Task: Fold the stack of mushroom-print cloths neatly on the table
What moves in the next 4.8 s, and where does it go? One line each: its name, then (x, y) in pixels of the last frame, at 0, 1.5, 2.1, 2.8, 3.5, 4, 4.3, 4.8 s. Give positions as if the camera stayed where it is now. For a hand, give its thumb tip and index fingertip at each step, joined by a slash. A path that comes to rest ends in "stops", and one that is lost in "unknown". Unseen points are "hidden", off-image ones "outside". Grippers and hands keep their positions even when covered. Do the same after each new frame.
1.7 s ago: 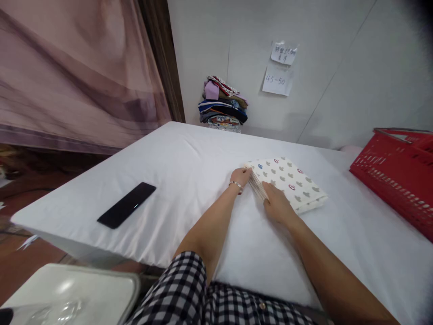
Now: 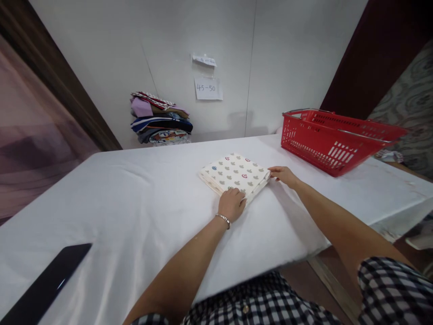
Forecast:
right hand: (270, 173)/(267, 171) (270, 178)/(264, 177) (268, 175)/(262, 175) (269, 181)/(263, 179) (269, 180)/(263, 179) (268, 183)/(262, 178) (268, 177)/(262, 176) (267, 178)/(261, 176)

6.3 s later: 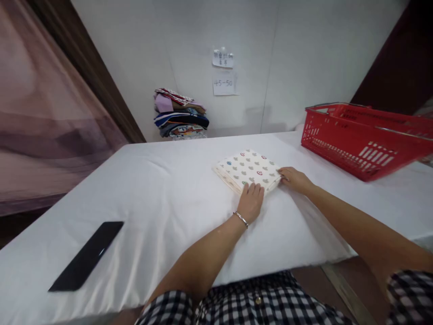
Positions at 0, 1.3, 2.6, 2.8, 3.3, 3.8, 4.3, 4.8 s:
stack of folded mushroom-print cloths: (248, 172) (246, 174) (238, 170) stops
right hand: (284, 179)/(277, 175) (264, 168)/(263, 167) (252, 167)/(254, 172) (261, 168)/(260, 172) (267, 184)/(261, 178) (266, 185)/(259, 178) (265, 192)/(258, 179) (261, 188)/(257, 180)

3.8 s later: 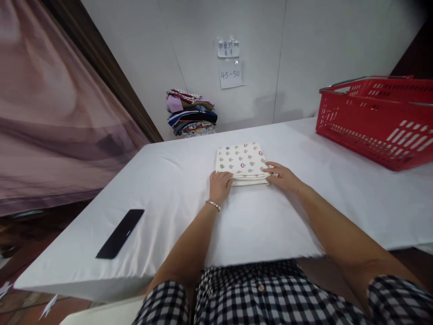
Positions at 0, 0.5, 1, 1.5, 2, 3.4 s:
left hand: (232, 179)/(234, 176) (235, 184)/(235, 176) (234, 178)/(234, 175) (248, 183)/(250, 182) (260, 181)/(260, 182) (264, 184)/(266, 182)
right hand: (269, 177)/(262, 170) (269, 184)/(262, 172) (264, 180)/(261, 172) (263, 175)/(259, 170) (267, 175)/(262, 170) (257, 151)/(260, 149)

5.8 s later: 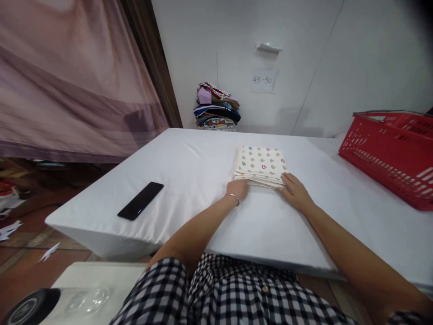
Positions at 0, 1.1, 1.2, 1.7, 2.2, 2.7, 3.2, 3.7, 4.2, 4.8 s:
left hand: (248, 186)/(249, 185) (238, 178)/(233, 171) (237, 178)/(234, 171) (237, 179)/(235, 174) (236, 179)/(234, 173) (237, 177)/(236, 171) (235, 177)/(239, 172) (235, 178)/(240, 174) (235, 178)/(239, 175) (239, 178)/(240, 175)
right hand: (280, 188)/(280, 176) (243, 174)/(242, 176) (242, 172)/(242, 177) (240, 175)/(239, 177) (243, 178)/(243, 182) (251, 184)/(244, 179) (290, 181)/(285, 179) (268, 179)/(264, 180) (271, 179)/(267, 182) (270, 183)/(266, 182)

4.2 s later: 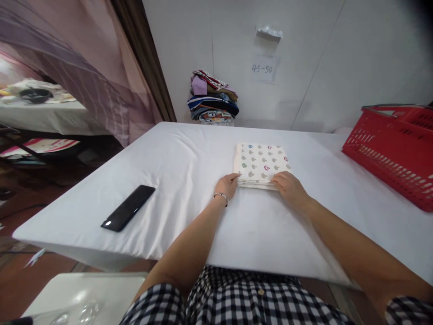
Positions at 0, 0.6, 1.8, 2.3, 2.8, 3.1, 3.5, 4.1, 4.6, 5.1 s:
left hand: (235, 179)/(239, 176) (239, 179)/(240, 176) (238, 179)/(240, 173) (238, 179)/(240, 173) (252, 191)/(255, 176) (257, 185)/(259, 175) (258, 181)/(257, 177) (256, 184)/(258, 175) (255, 179)/(256, 174) (259, 186)/(261, 184)

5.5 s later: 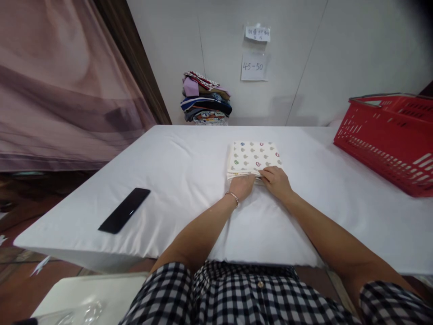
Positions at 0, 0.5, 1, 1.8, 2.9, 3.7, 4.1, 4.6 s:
left hand: (251, 181)/(252, 179) (251, 179)/(250, 179) (250, 182)/(251, 180) (251, 181)/(250, 181) (240, 179)/(243, 178) (236, 177)/(238, 180) stops
right hand: (262, 176)/(258, 173) (262, 179)/(257, 172) (262, 176)/(258, 171) (259, 181)/(258, 172) (262, 178)/(257, 170) (262, 179)/(256, 171) (259, 180)/(255, 168) (251, 177)/(247, 169)

